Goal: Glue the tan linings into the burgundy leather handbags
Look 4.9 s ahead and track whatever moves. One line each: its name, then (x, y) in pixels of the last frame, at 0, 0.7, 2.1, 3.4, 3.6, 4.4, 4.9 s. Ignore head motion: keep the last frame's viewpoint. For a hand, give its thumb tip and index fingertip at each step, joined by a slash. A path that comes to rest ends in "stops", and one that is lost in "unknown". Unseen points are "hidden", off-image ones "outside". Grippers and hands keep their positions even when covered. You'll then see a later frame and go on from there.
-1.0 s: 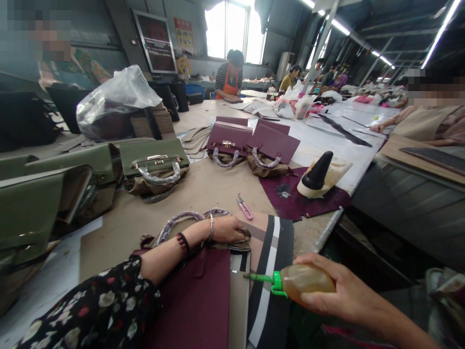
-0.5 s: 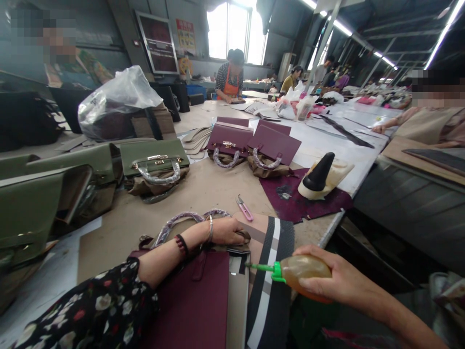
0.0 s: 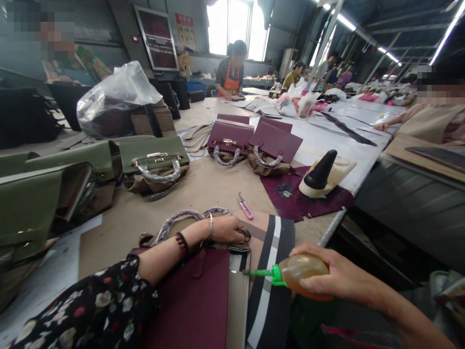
burgundy handbag with tan lining: (196, 291) (193, 305) (157, 333) (116, 307) (86, 312) (66, 346) hidden
glue bottle with green nozzle: (300, 274) (304, 322) outside (288, 317) (288, 311) (280, 295) (278, 314)
left hand: (245, 240)/(235, 240) (245, 239)/(239, 244) (227, 232)/(221, 233) (206, 198)/(188, 197) (189, 208)/(168, 211) (194, 251)/(171, 262) (170, 336)/(143, 345)
right hand: (304, 286)/(291, 267) outside/(292, 309) outside/(274, 348) (282, 345)/(282, 289) (280, 332)/(280, 283) (274, 313)/(276, 278) (270, 328)/(272, 290)

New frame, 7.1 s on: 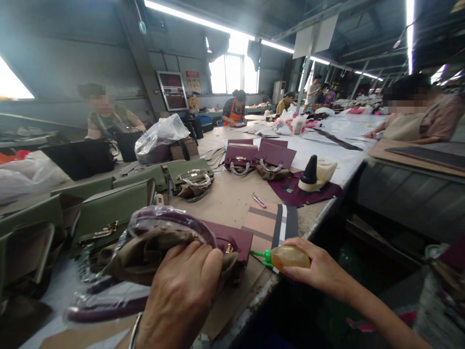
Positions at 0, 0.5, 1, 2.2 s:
burgundy handbag with tan lining: (196, 250) (191, 268) (192, 261) (191, 257)
glue bottle with green nozzle: (287, 258) (283, 263) (279, 255) (275, 256)
left hand: (223, 260)/(220, 272) (202, 292)/(198, 293) (205, 273)/(199, 275) (207, 272)/(202, 277)
right hand: (285, 266)/(282, 248) (280, 273)/(278, 252) (275, 263)/(275, 245) (273, 266)/(271, 249)

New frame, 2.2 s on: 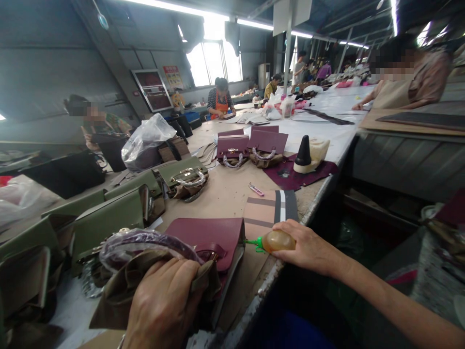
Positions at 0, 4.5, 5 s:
glue bottle with green nozzle: (277, 242) (276, 272) (276, 283)
right hand: (276, 252)/(272, 236) (274, 283)/(274, 268) (273, 295)/(271, 275)

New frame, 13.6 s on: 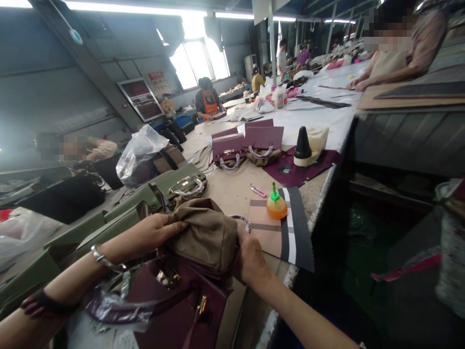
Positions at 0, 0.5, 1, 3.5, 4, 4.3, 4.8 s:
burgundy handbag with tan lining: (185, 291) (185, 298) hidden (186, 266) (182, 275) (181, 278) (187, 316)
glue bottle with green nozzle: (276, 206) (276, 206) (276, 206) hidden hidden hidden (334, 255)
left hand: (192, 224)/(180, 239) (207, 247)/(214, 196) unknown
right hand: (229, 246)/(222, 231) (207, 250)/(208, 244) (241, 243)/(239, 236) unknown

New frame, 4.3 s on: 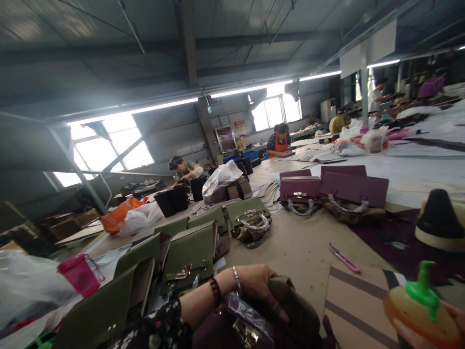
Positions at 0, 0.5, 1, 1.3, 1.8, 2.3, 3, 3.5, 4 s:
burgundy handbag with tan lining: (247, 330) outside outside outside outside outside outside outside outside
left hand: (284, 334)/(286, 307) (295, 325)/(299, 314) (290, 312)/(301, 308) (283, 306)/(297, 308) (287, 311)/(302, 313) (296, 313)/(308, 318) (297, 313)/(314, 323) (293, 313)/(312, 318) (295, 316)/(314, 325)

